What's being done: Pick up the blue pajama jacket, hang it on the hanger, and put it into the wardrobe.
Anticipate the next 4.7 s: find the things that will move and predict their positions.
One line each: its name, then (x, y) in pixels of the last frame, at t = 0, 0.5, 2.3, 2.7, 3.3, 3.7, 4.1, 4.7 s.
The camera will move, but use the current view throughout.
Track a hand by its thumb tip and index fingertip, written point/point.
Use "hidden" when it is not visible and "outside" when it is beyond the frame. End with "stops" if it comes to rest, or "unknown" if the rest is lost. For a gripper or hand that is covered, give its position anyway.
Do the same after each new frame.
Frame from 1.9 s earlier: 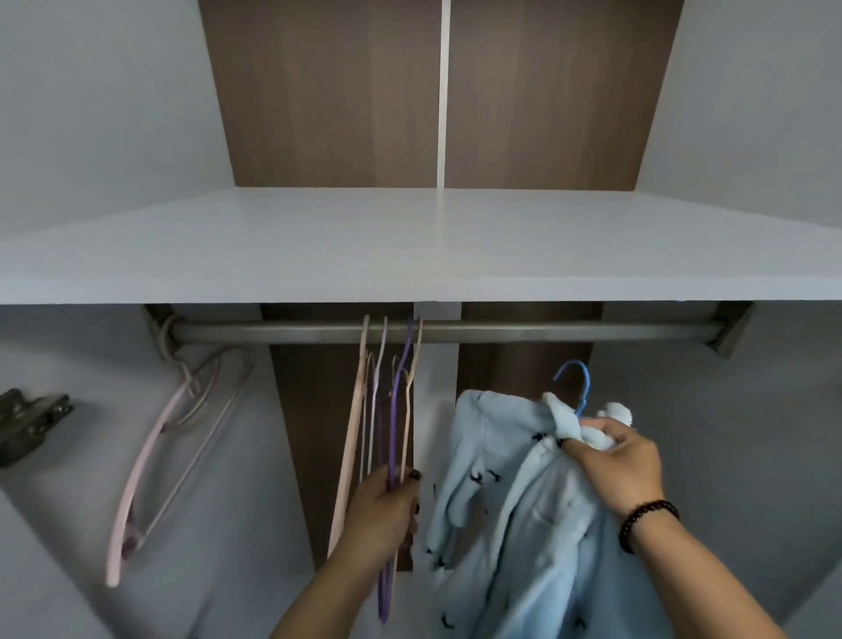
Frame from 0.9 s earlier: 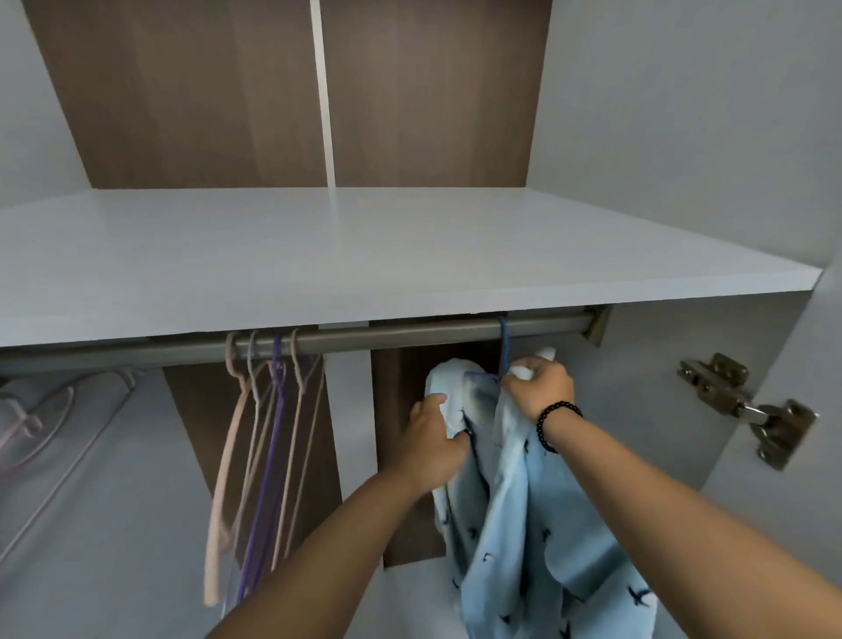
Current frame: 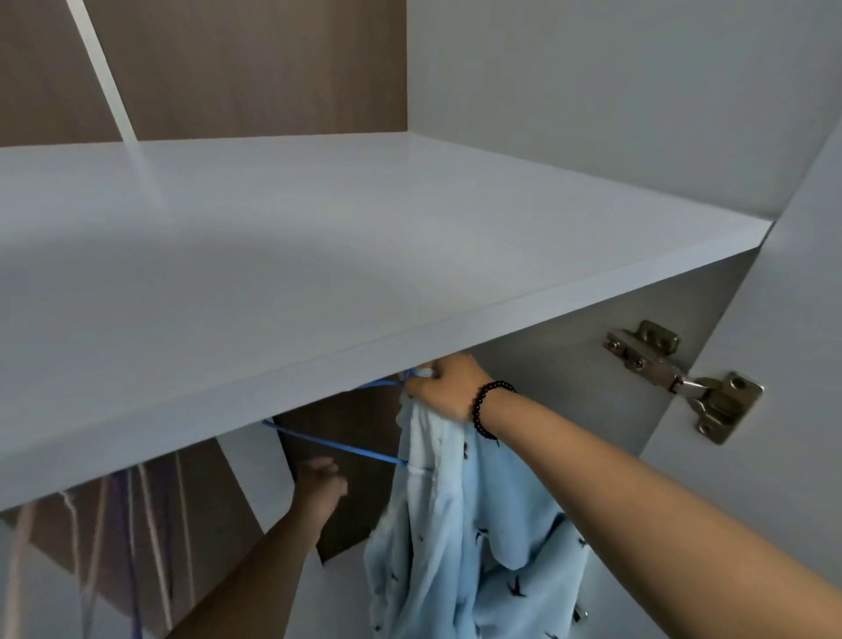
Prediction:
light blue pajama jacket: (467, 527) (494, 527) hidden (428, 525) (415, 529) (441, 534) (440, 537) (434, 566)
blue hanger: (395, 383) (406, 387) hidden (404, 386) (402, 387) (411, 395) stops
left hand: (339, 484)/(336, 466) (402, 521)/(403, 508) unknown

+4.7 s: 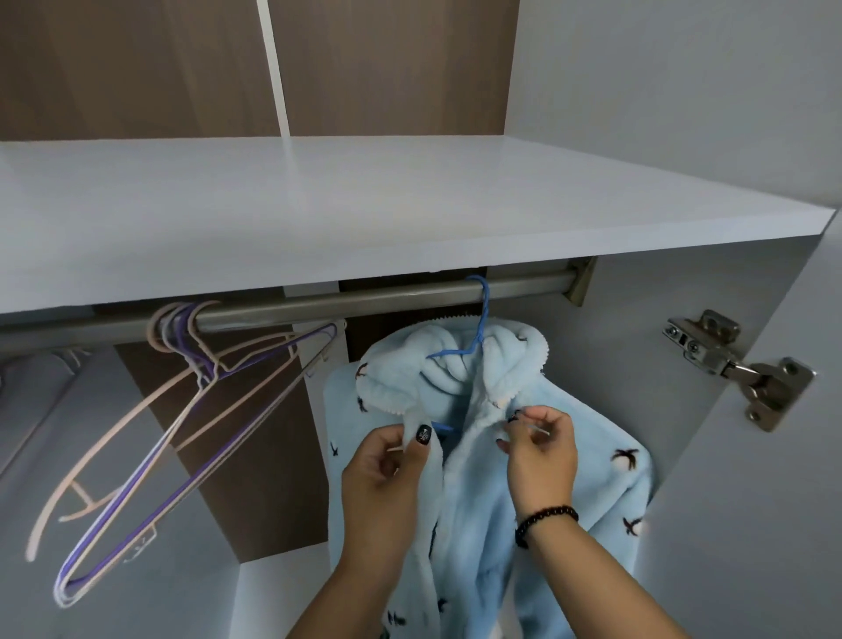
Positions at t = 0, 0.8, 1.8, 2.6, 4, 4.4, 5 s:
light blue pajama jacket: (474, 494) (476, 499) (490, 508) (486, 520) (491, 510) (487, 493) (485, 496)
left hand: (426, 431)/(428, 434) (436, 445)/(447, 433) (447, 438)/(455, 420) (476, 411)/(479, 411) (450, 440)/(456, 433) (434, 454)/(438, 451) (419, 364)/(423, 349)
right hand: (515, 422)/(519, 416) (474, 420)/(469, 417) (479, 414)/(474, 422) (467, 428)/(471, 419) (481, 425)/(489, 416) (512, 349)/(506, 349) (518, 356)/(499, 373)

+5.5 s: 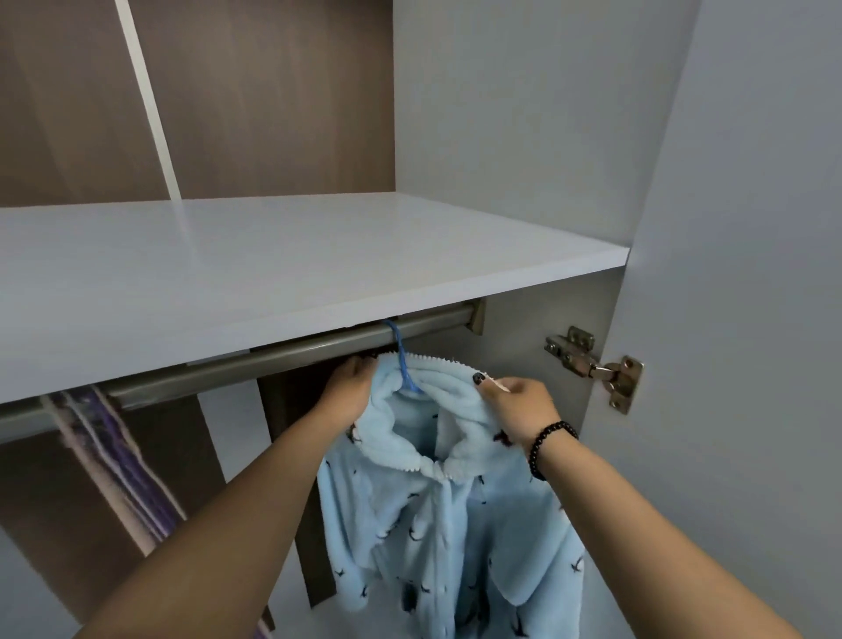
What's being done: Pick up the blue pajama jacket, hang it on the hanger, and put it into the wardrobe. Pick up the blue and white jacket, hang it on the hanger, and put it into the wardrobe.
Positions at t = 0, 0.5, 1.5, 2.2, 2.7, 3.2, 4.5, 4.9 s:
light blue pajama jacket: (454, 514) (417, 521) (372, 503) (409, 523) (419, 512) (422, 514) outside outside
blue hanger: (407, 379) (407, 379) (370, 387) (405, 386) (405, 379) (417, 370) (417, 370) hidden
left hand: (371, 358)/(376, 373) (347, 379)/(347, 382) (385, 409)/(397, 422) (424, 411)/(426, 404) (433, 401)/(435, 404) (433, 420)/(434, 436) outside unknown
right hand: (476, 379)/(492, 402) (473, 414)/(460, 419) (388, 492)/(407, 509) (474, 572)/(463, 574) (481, 458)/(498, 444) (510, 496)/(512, 495) unknown

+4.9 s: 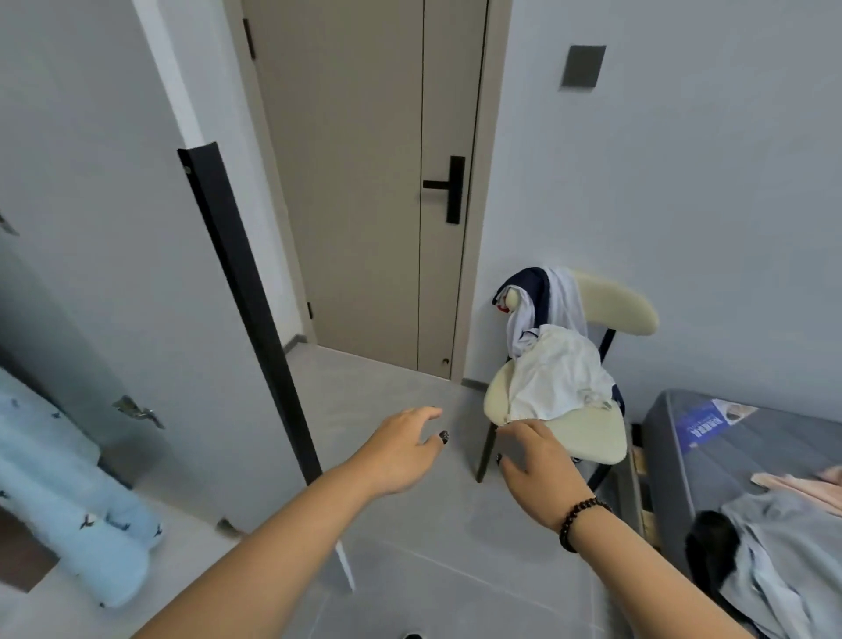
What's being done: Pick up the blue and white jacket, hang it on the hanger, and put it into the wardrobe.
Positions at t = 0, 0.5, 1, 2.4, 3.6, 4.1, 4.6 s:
navy and white zip jacket: (526, 306) (526, 306) (526, 306) (527, 300) (589, 220) (594, 232) (533, 264)
left hand: (440, 429)/(440, 402) (519, 339)/(519, 327) (560, 280)/(569, 270) (507, 261)/(515, 253) (596, 261)/(590, 255) (579, 194)/(588, 183) (532, 184)/(533, 185)
right hand: (501, 455)/(494, 430) (564, 355)/(562, 346) (594, 304)/(592, 299) (538, 285)/(545, 286) (609, 105)/(609, 115) (617, 186)/(617, 172) (549, 232)/(556, 212)

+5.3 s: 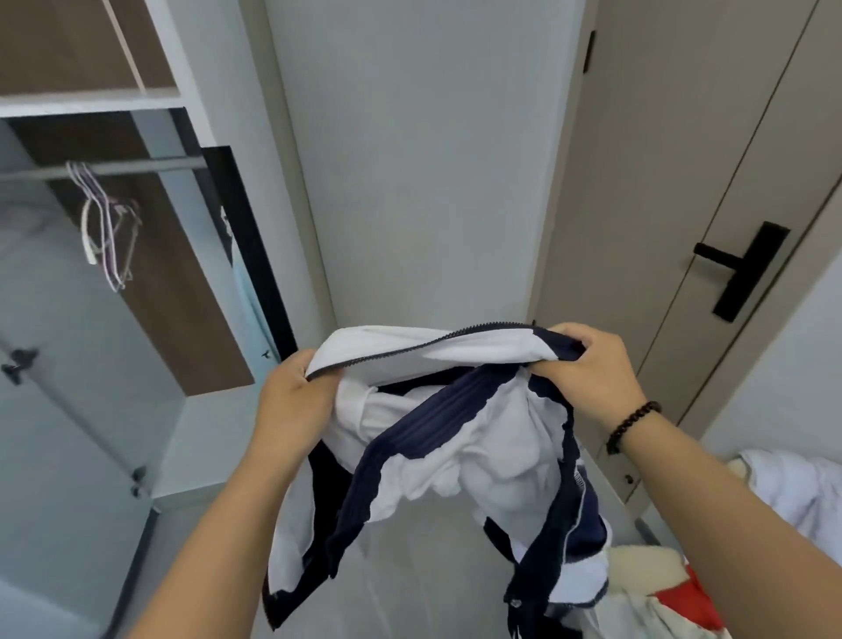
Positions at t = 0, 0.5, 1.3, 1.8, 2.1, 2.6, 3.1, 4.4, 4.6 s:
navy and white zip jacket: (441, 448) (346, 474) (33, 533) outside outside (54, 322) (23, 281) outside outside
thin peach hanger: (118, 235) (118, 235) (118, 235) (118, 235) (118, 235) (118, 235) (118, 235) (124, 217) (133, 224)
left hand: (336, 359)/(332, 384) (216, 377)/(218, 403) (9, 409)/(39, 407) outside outside (4, 268)/outside outside outside outside
right hand: (531, 366)/(529, 353) (453, 343)/(463, 341) (43, 433)/(36, 385) (4, 475)/outside (8, 390)/outside (76, 295)/(89, 298) (142, 291)/(127, 287) (123, 219)/(112, 217) (131, 228)/(120, 225)

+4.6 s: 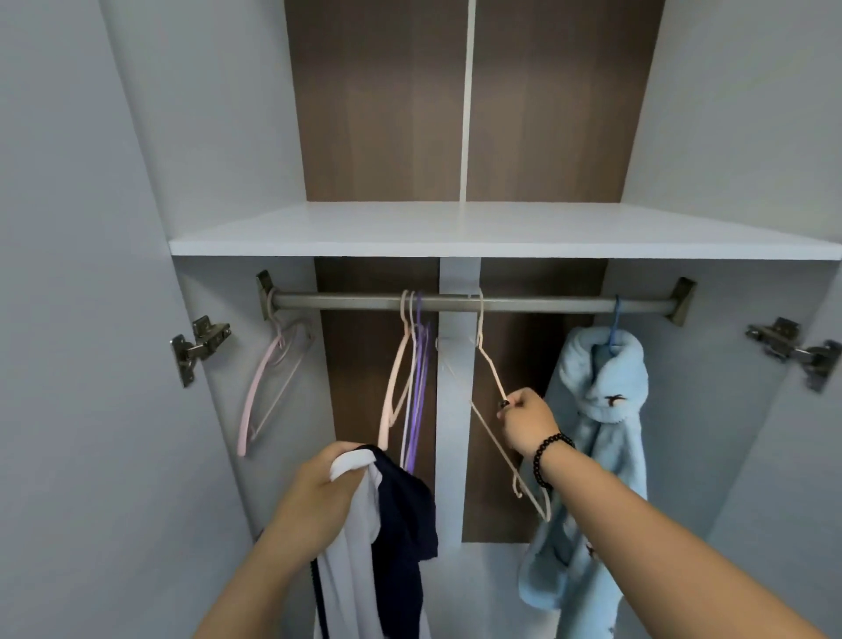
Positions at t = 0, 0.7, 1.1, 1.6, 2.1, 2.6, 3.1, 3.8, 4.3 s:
navy and white zip jacket: (375, 540) outside outside outside hidden hidden hidden outside outside
thin peach hanger: (493, 395) (658, 541) outside hidden hidden hidden outside outside outside
left hand: (358, 455)/(375, 450) (467, 620)/(467, 590) outside outside unknown
right hand: (513, 414)/(505, 410) outside outside unknown

